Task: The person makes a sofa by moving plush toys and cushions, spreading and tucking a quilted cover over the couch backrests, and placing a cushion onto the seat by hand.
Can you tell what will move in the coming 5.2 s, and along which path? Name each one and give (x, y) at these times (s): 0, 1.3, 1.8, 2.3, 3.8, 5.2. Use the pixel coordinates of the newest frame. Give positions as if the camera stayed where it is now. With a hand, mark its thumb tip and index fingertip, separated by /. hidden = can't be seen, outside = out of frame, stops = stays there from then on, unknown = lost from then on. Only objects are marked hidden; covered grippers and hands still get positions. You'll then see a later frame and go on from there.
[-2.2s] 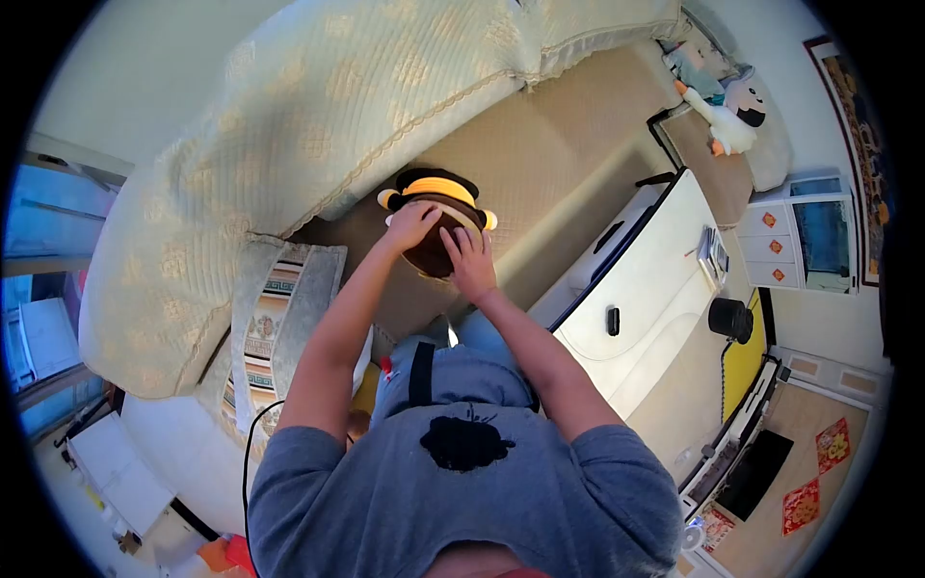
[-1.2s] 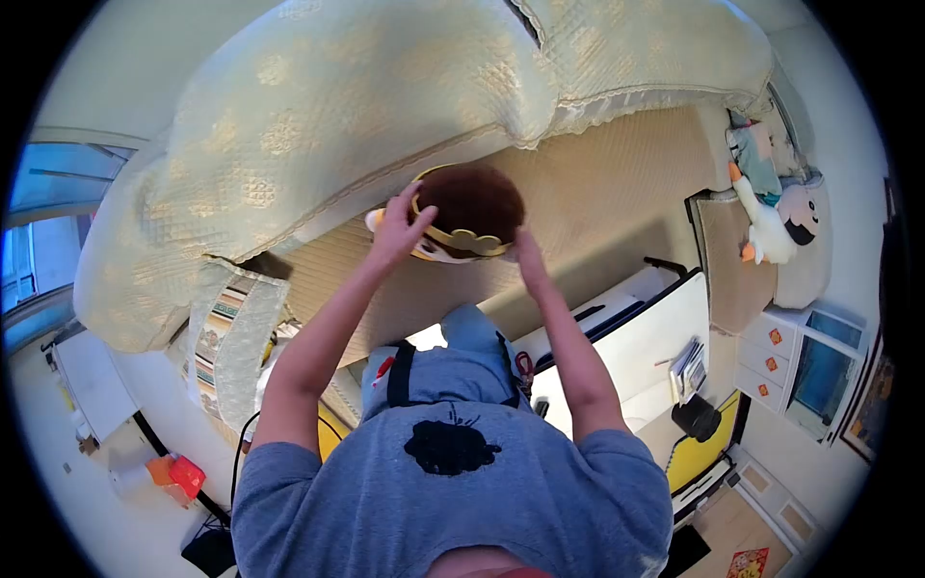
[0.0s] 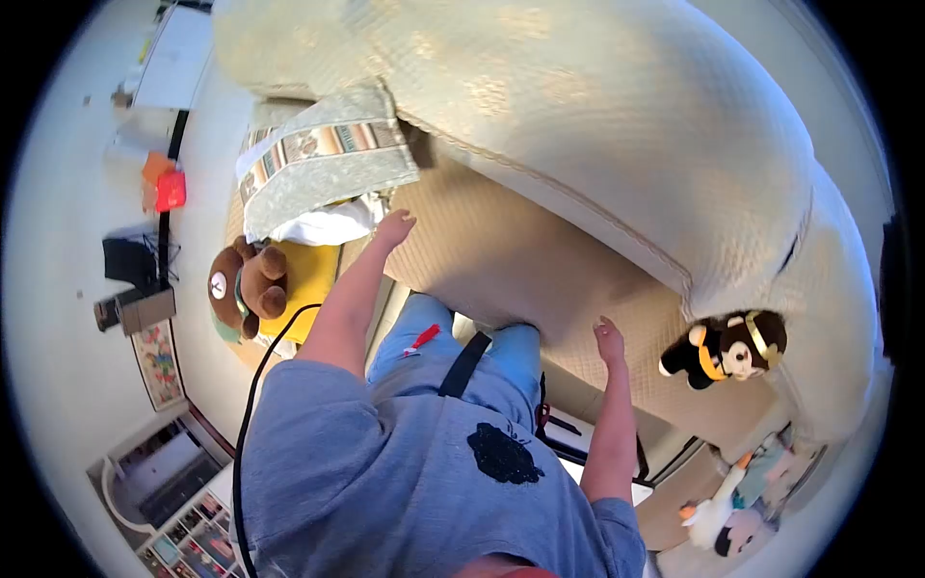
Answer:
blue-gray striped cushion with yellow back: (327, 156) (301, 171) (287, 215) (337, 199) (514, 238) (498, 301)
sofa back cushion with pale quilted cover: (622, 144) (622, 144) (622, 144) (622, 144) (622, 144) (548, 142)
left hand: (414, 220)/(406, 213) (275, 186)/(284, 188) (267, 224)/(274, 231) (312, 227)/(319, 221) (404, 204)/(407, 205) (429, 107)/(432, 101)
right hand: (595, 326)/(602, 317) (341, 231)/(349, 219) (454, 216)/(470, 208) (467, 194)/(478, 192) (525, 261)/(532, 248) unknown

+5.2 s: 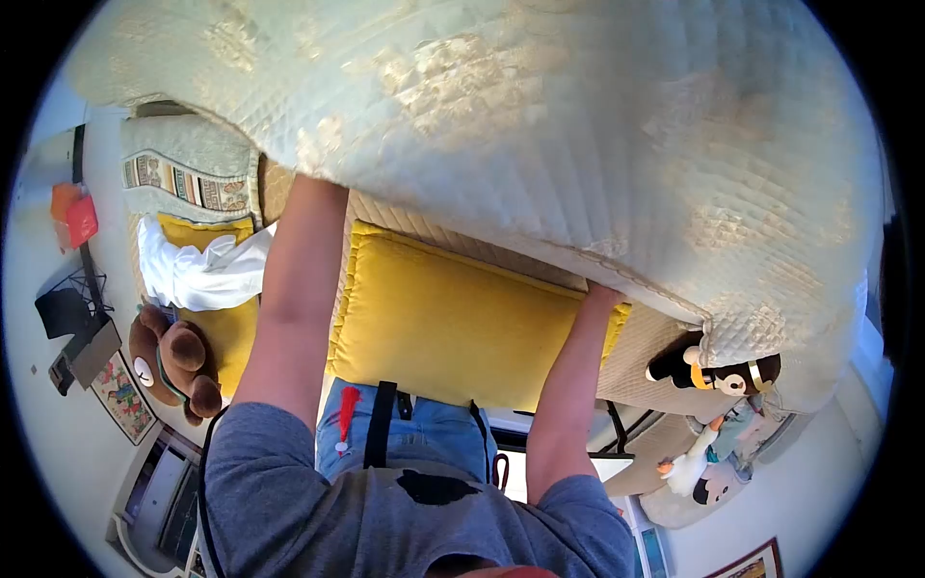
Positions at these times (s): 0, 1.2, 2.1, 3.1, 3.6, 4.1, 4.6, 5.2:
sofa back cushion with pale quilted cover: (542, 130) (512, 159) (588, 131) (571, 143) (557, 137) (609, 136) (590, 133) (605, 122)
left hand: (342, 90)/(346, 77) (269, 198)/(271, 189) (294, 119)/(298, 111) (276, 114)/(282, 105) (237, 130)/(246, 116) (377, 95)/(386, 86) (431, 128)/(452, 118) (431, 168)/(423, 146)

